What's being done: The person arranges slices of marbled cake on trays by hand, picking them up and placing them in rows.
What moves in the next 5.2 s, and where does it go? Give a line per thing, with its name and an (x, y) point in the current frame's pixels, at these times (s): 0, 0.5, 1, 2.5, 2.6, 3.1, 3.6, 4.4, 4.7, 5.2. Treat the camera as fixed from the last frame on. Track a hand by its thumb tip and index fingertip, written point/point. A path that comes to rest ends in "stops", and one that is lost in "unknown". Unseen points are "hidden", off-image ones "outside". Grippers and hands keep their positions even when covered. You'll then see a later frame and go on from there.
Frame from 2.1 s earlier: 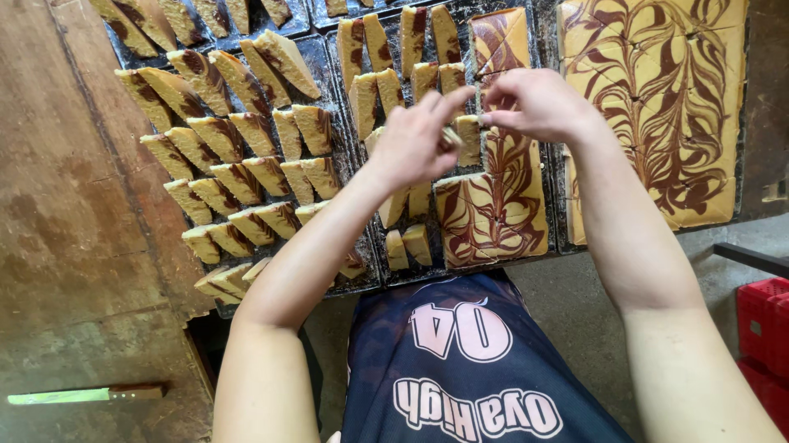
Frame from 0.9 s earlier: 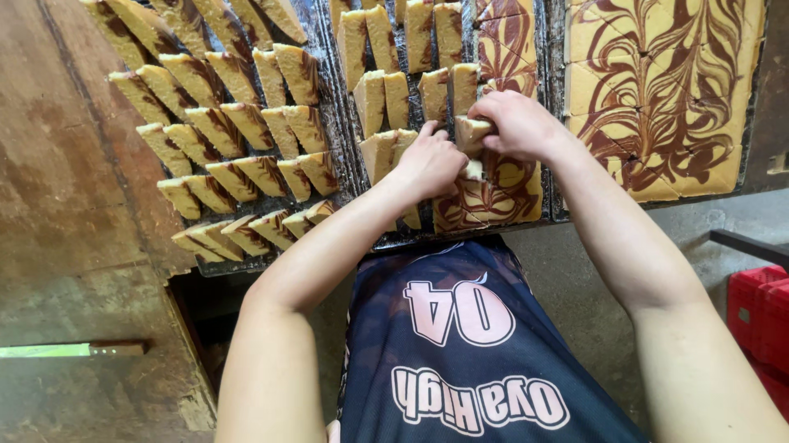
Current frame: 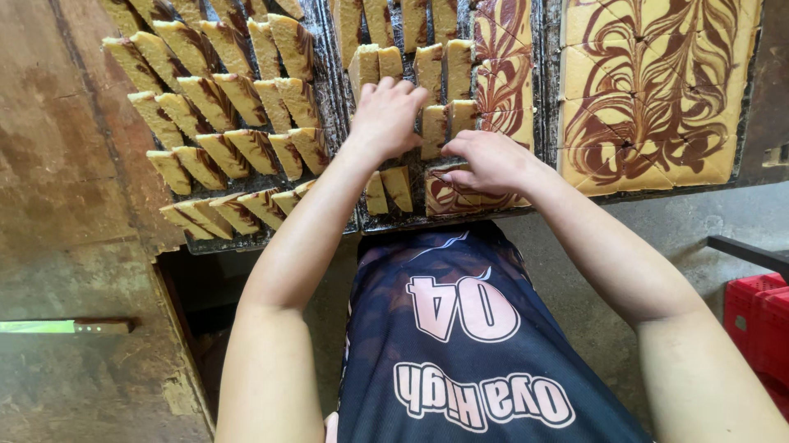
marbled cake slice: (439, 201) (439, 201) (439, 201) (434, 190) (441, 184) (472, 159) stops
marbled cake slice: (461, 187) (461, 187) (429, 186) (465, 180) (489, 170) stops
marbled cake slice: hidden hidden hidden hidden hidden (529, 23) (529, 23) (529, 23) outside (550, 30)
marbled cake slice: hidden hidden hidden hidden hidden (553, 23) (553, 23) (546, 21) outside (562, 70)
left hand: (419, 143)/(423, 95) (374, 135)/(379, 102) (398, 151)/(383, 103) (426, 173)/(440, 163) (440, 184)/(449, 154) outside outside outside (547, 20)/(533, 1) (534, 57)/(557, 11)
right hand: (446, 182)/(447, 155) (432, 183)/(434, 158) (441, 203)/(437, 166) (473, 183)/(457, 153) (484, 169)/(472, 134) outside outside outside outside (580, 73)/(593, 72)

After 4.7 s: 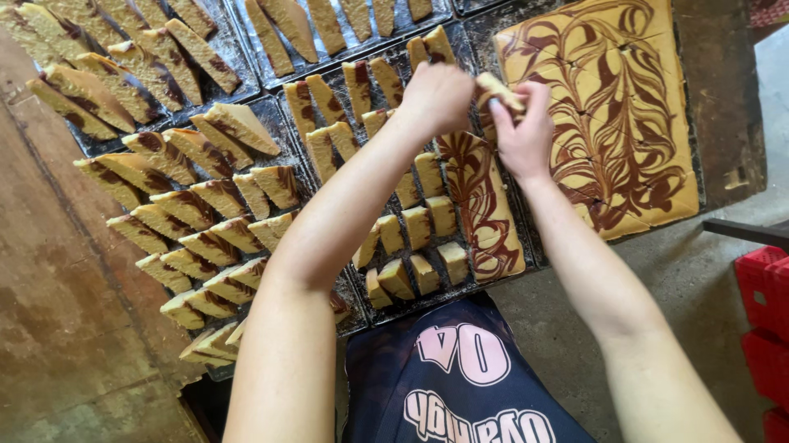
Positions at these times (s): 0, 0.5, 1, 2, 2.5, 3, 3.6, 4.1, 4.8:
marbled cake slice: (466, 108) (475, 130) (463, 129) (432, 127) stops
marbled cake slice: (499, 92) (494, 161) (513, 127) (457, 116) stops
marbled cake slice: (459, 166) (459, 166) (459, 166) (487, 192) (462, 180) hidden hidden (441, 168) (441, 168)
marbled cake slice: (481, 150) (481, 150) (481, 150) (506, 200) (508, 193) (500, 176) (480, 163) (464, 161) (464, 161)
marbled cake slice: (476, 219) (476, 219) (476, 219) (476, 219) (476, 219) (476, 219) (476, 219) (484, 236) (472, 204)
marbled cake slice: (497, 203) (497, 203) (497, 203) (497, 203) (497, 203) (497, 203) (491, 194) (510, 233) (499, 215)
left hand: (470, 123)/(454, 110) (469, 151)/(478, 109) (484, 151)/(496, 69) (484, 207)/(477, 174) (478, 165)/(488, 125) (507, 180)/(499, 145) (466, 166)/(468, 153) (479, 244)/(480, 219) (502, 234)/(501, 183)
right hand: (494, 104)/(513, 93) (511, 161)/(523, 156) (551, 106)/(517, 103) (511, 205)/(522, 201) (516, 194)/(536, 187) (531, 148)/(503, 147) (487, 211)/(508, 200) (524, 239)/(533, 238) (523, 206)/(512, 188)

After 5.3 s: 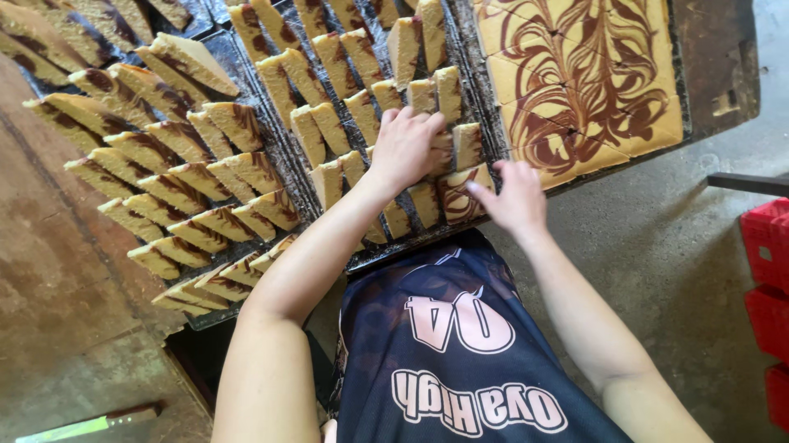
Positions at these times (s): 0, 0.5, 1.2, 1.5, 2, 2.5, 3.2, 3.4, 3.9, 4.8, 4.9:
marbled cake slice: (422, 96) (422, 96) (422, 96) (422, 96) (422, 96) (422, 96) (422, 96) (422, 96) (422, 96) (428, 49) (427, 47)
marbled cake slice: (439, 150) (440, 145) (440, 138) (440, 138) (440, 138) (440, 138) (440, 138) (457, 138) (453, 149) (446, 110) (446, 110)
marbled cake slice: (467, 145) (467, 145) (467, 145) (467, 145) (467, 145) (467, 145) (466, 142) (476, 134) (479, 134) (474, 95) (474, 95)
marbled cake slice: (456, 206) (456, 206) (481, 173) (486, 175) (465, 195) (452, 207) (460, 198) stops
marbled cake slice: (473, 183) (475, 179) (534, 156) (523, 167) (479, 177) (475, 183) (483, 188) stops
left hand: (440, 151)/(437, 129) (448, 146)/(445, 127) (491, 176)/(486, 141) (503, 200)/(497, 130) (447, 196)/(451, 178) (456, 198)/(450, 175) (441, 188)/(431, 160) (468, 148)/(451, 119) (440, 139)/(445, 126) (427, 63)/(423, 46) (420, 27)/(417, 12)
right hand: (469, 189)/(498, 168) (478, 176)/(499, 164) (563, 148)/(556, 137) (547, 150)/(533, 141) (470, 190)/(495, 150) (476, 200)/(468, 166) (474, 158)/(482, 114) (470, 154)/(479, 120) (481, 145)/(469, 107) (474, 62)/(475, 3) (464, 44)/outside

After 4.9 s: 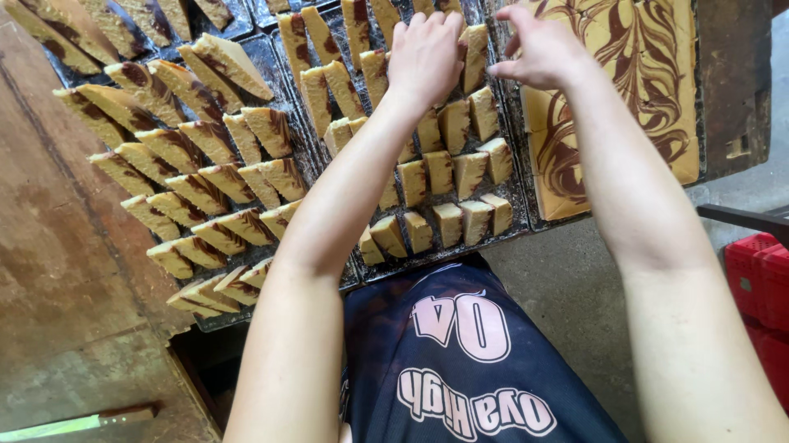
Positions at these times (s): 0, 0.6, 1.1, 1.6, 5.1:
marbled cake slice: (451, 71) (451, 60) (439, 107) (439, 107) hidden
left hand: (451, 54)/(449, 39) (446, 72)/(435, 34) (279, 300)/(258, 276) (367, 378)/(343, 356) (413, 111)/(389, 59)
right hand: (493, 74)/(500, 14) (490, 74)/(490, 4) (513, 170)/(503, 155) (530, 294)/(534, 283) (426, 58)/(437, 38)

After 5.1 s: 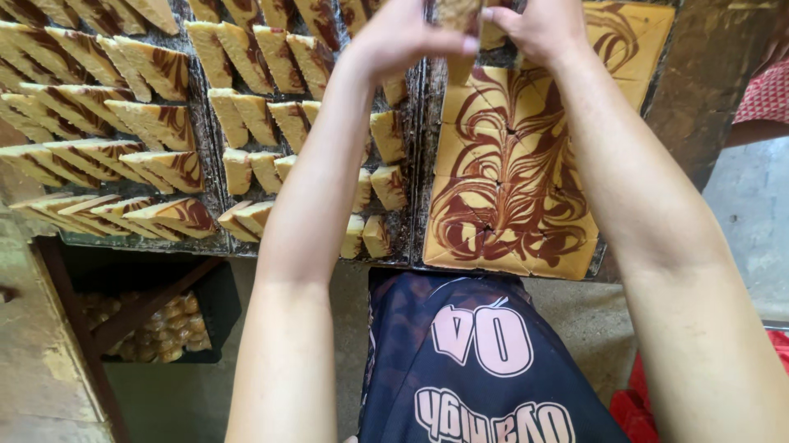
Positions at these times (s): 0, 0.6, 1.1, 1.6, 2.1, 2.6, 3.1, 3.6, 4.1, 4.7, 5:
marbled cake slice: (462, 111) (462, 111) (462, 111) (482, 86) (441, 87) (448, 76) (447, 74) (460, 45) (405, 67) stops
marbled cake slice: (492, 86) (492, 86) (489, 63) (508, 42) (501, 59) (515, 48) (508, 43) (491, 41) (441, 61) stops
marbled cake slice: (487, 144) (487, 144) (487, 144) (487, 144) (487, 144) (487, 144) (487, 144) (487, 144) (487, 144) (437, 129) (441, 127)
right hand: (489, 13)/outside (479, 14)/(496, 2) (470, 57)/(490, 44) (498, 46)/(491, 26) (503, 61)/(502, 37) (519, 50)/(519, 36) (524, 39)/(521, 29) (500, 35)/(505, 29) (506, 31)/(525, 21) (442, 135)/(463, 100) (463, 116)/(456, 90)

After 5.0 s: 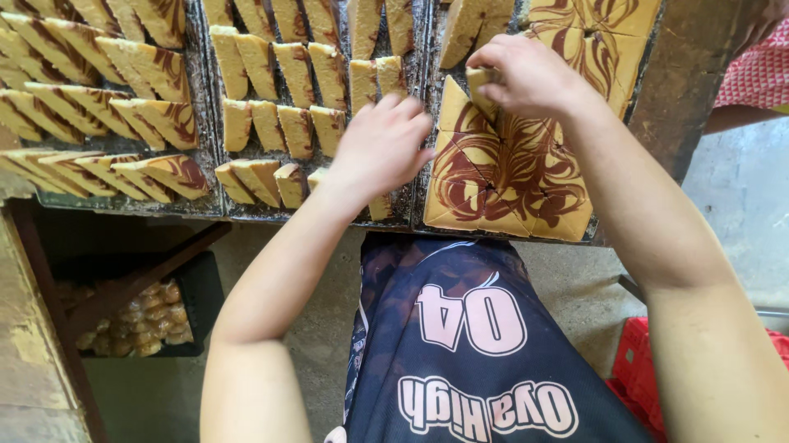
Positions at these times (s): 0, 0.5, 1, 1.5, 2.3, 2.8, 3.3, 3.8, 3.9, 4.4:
marbled cake slice: (454, 111) (485, 102) (460, 80) (459, 82) (432, 65) stops
marbled cake slice: (482, 90) (513, 56) (473, 65) stops
marbled cake slice: (451, 164) (451, 164) (451, 164) (451, 164) (468, 153) (448, 119) (442, 120) (428, 126) stops
marbled cake slice: (483, 148) (483, 148) (483, 148) (476, 131) (486, 115) (460, 119) stops
marbled cake slice: (441, 198) (441, 198) (441, 198) (441, 198) (441, 198) (441, 198) (430, 186) (471, 130) (491, 112) (480, 151)
marbled cake slice: (469, 214) (469, 214) (469, 214) (469, 214) (469, 214) (469, 214) (469, 214) (469, 214) (469, 214) (445, 186)
left hand: (432, 157)/(417, 136) (461, 119)/(479, 82) (473, 82)/(466, 37) (446, 73)/(458, 49) (450, 171)/(461, 135) (448, 135)/(442, 99) (440, 131)/(436, 98) (433, 185)/(414, 172) (440, 211)/(427, 184) (429, 198)/(433, 179)
right hand: (481, 94)/(474, 68) (508, 78)/(513, 42) (503, 73)/(508, 38) (453, 157)/(472, 124) (493, 131)/(485, 100) (475, 168)/(475, 136) (437, 198)/(439, 169) (481, 152)/(485, 123) (503, 130)/(507, 95) (488, 164)/(495, 136)

